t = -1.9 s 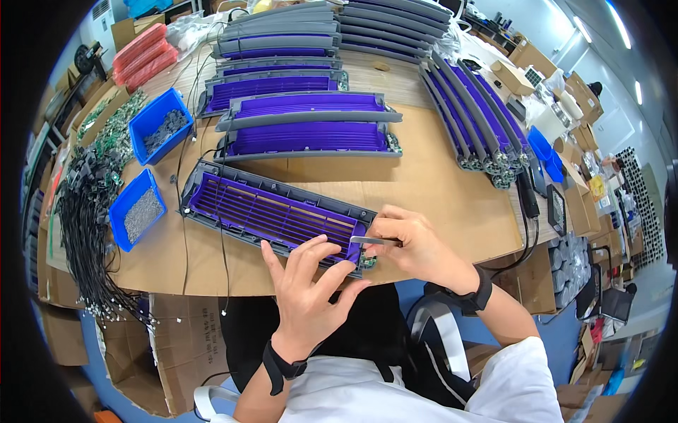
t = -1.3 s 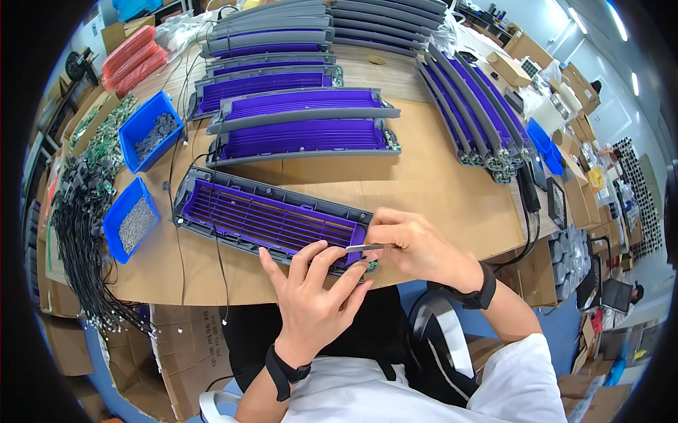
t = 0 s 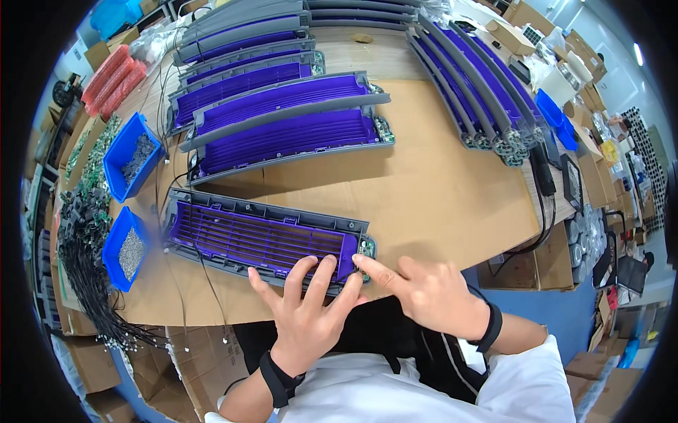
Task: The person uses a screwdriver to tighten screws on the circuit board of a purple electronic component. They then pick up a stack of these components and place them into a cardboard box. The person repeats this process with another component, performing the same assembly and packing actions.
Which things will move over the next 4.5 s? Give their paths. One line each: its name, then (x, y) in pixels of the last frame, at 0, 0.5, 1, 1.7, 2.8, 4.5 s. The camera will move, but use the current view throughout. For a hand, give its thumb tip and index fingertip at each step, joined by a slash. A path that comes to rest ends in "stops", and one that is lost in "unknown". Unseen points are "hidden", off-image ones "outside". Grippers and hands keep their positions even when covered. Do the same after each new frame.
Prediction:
metal tweezers: hidden (425, 253) (409, 261) (359, 231) (370, 260) (418, 235)
left hand: (360, 294)/(354, 279) (353, 289)/(335, 280) (359, 290)/(344, 280) stops
right hand: (396, 285)/(357, 255) (407, 266)/(401, 254) (370, 281)/(364, 281) (349, 265)/(350, 260) (378, 268)/(381, 258) (392, 256)/(378, 252)

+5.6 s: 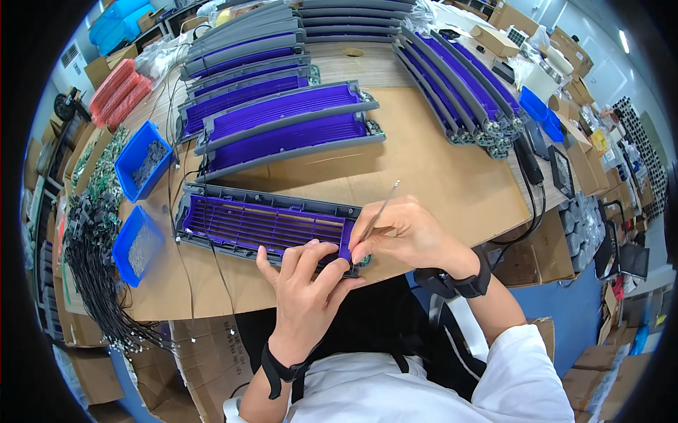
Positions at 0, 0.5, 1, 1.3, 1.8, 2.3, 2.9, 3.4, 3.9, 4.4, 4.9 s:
metal tweezers: (376, 217) (360, 219) (346, 215) (369, 204) (329, 173) (406, 256) (521, 76) (533, 79) (294, 147) (328, 143) (382, 255)
gray housing with purple grille: (271, 224) (270, 228) (269, 223) (270, 222) (274, 226) (348, 250) (483, 68) stops
gray housing with purple grille: (286, 109) (286, 109) (286, 109) (286, 109) (286, 109) (286, 109) (286, 109) (286, 109) (279, 116) (275, 125) (343, 228)
left hand: (359, 281)/(344, 268) (355, 281)/(344, 268) (357, 279)/(338, 267) (358, 279)/(337, 266) (363, 282)/(327, 261) (272, 322)/(257, 314) (275, 276)/(271, 271) (281, 277)/(277, 274) (268, 304)/(260, 304) (220, 325)/(216, 326) (295, 320)/(248, 267)
right hand: (355, 254)/(353, 250) (348, 256)/(352, 248) (341, 254)/(346, 244) (349, 244)/(351, 240) (342, 192)/(345, 182) (424, 245)/(427, 235) (519, 89)/(523, 94) (524, 77)/(533, 89) (319, 131)/(309, 122) (355, 134)/(337, 127) (397, 242)/(384, 234)

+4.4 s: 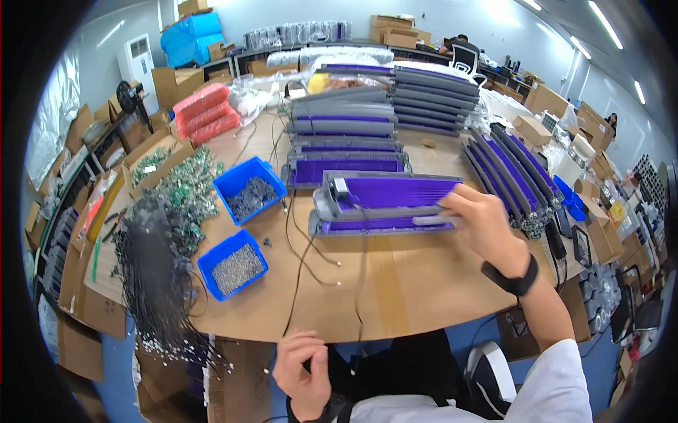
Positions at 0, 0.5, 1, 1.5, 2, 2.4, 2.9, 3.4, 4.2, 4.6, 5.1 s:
metal tweezers: (436, 220) (457, 305) (402, 356) (398, 324) (394, 316) (393, 326) (396, 320) (394, 328) (394, 341) (400, 356) (414, 339)
gray housing with purple grille: (392, 198) (428, 285) stops
left hand: (323, 347)/(319, 347) (386, 350)/(363, 302) (387, 344)/(385, 316) (386, 344)/(389, 322) (383, 345)/(392, 322) (382, 343)/(388, 324) (385, 342)/(389, 321) (385, 343)/(388, 327) (382, 345)/(385, 329) (382, 347)/(386, 332) (383, 342)/(391, 327)
right hand: (454, 217)/(446, 210) (467, 296)/(461, 289) (406, 337)/(402, 329) (411, 324)/(401, 321) (404, 324)/(398, 320) (408, 323)/(407, 320) (415, 320)/(406, 317) (416, 321)/(410, 321) (417, 326)/(409, 326) (413, 332)/(417, 327) (432, 319)/(420, 318)

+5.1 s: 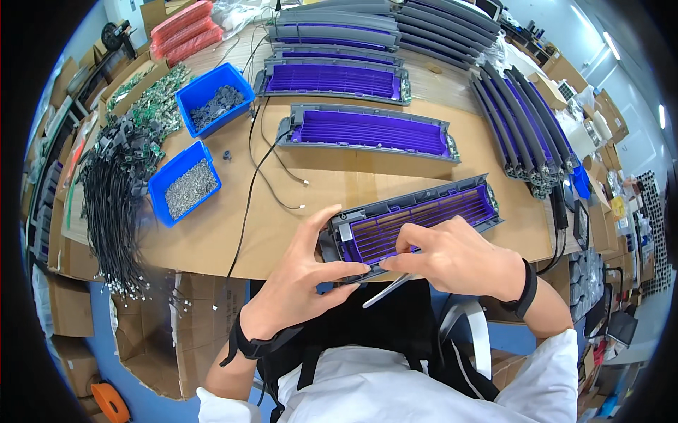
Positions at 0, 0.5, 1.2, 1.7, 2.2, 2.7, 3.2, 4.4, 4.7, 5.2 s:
metal tweezers: (388, 291) (392, 287) (345, 272) (382, 266) (398, 275) (418, 284) (430, 285) (437, 246) (418, 261) (429, 239)
gray housing with purple grille: (413, 225) (411, 228) (374, 218) (375, 222) (370, 221) (368, 217) (363, 213) (344, 206) stops
left hand: (350, 289)/(361, 272) (342, 289)/(359, 275) (301, 259)/(322, 238) (326, 262)/(346, 250) (317, 256)/(332, 244) (369, 263)/(388, 254) (350, 258)/(379, 248) (409, 279)/(405, 270) stops
right hand: (413, 268)/(398, 265) (413, 262)/(393, 262) (376, 255)/(363, 245) (410, 256)/(384, 247) (423, 262)/(402, 255) (444, 267)/(429, 259) (451, 270)/(437, 261) (432, 275)/(434, 270) (432, 275)/(431, 273) (424, 250)/(419, 244)

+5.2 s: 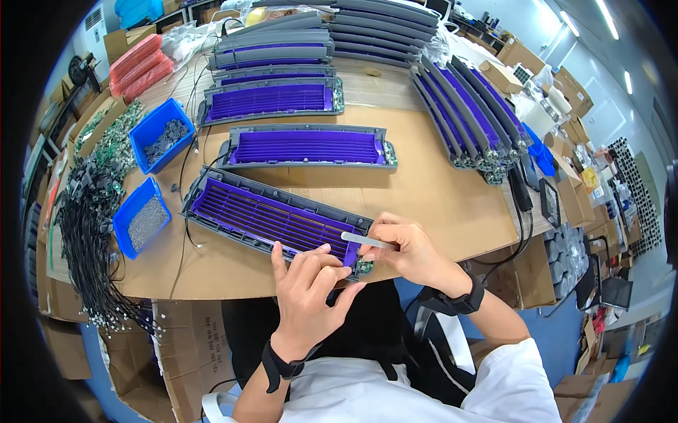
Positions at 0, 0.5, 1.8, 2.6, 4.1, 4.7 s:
metal tweezers: (371, 242) (367, 249) hidden (376, 257) (399, 248) (375, 240)
right hand: (368, 253)/(361, 248) (369, 256)/(360, 251) (397, 280)/(367, 250) (390, 269)/(375, 238) (369, 264)/(368, 260) (361, 258)/(359, 254)

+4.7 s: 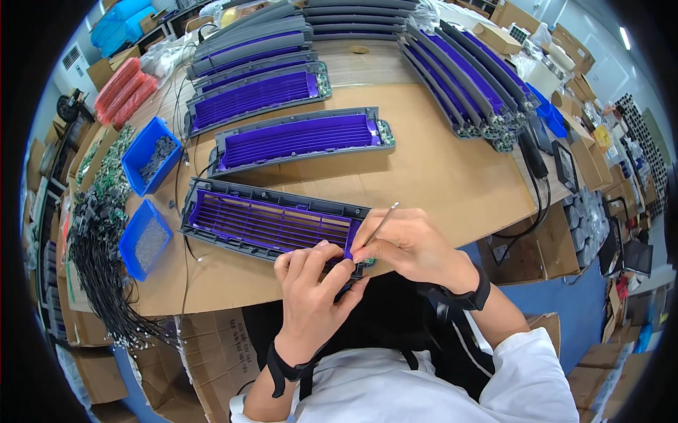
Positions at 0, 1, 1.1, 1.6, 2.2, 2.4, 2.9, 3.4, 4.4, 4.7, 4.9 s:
metal tweezers: (376, 231) (370, 212) (366, 210) (375, 206) (365, 213) (356, 216) (372, 249) (340, 242) (490, 126) (488, 63) (489, 64)
gray housing with purple grille: (278, 221) (282, 223) (282, 222) (280, 220) (278, 219) (278, 220) (279, 217) (277, 220) (437, 93) (471, 61) (466, 61)
left hand: (359, 281)/(349, 265) (359, 282)/(347, 267) (359, 281)/(347, 267) (360, 279)/(347, 265) (361, 280)/(348, 265) (360, 280)/(348, 263) (363, 280)/(351, 262) (363, 280)/(337, 257) (270, 288)/(260, 280) (299, 237)/(291, 219) (347, 198)/(334, 172)
right hand: (363, 252)/(360, 248) (357, 244)/(356, 243) (355, 242)/(356, 240) (355, 244)/(355, 241) (354, 248)/(356, 242) (351, 250)/(353, 243) (382, 252)/(380, 243) (360, 247)/(363, 241) (494, 131)/(502, 119) (493, 80)/(507, 82) (496, 79)/(506, 84)

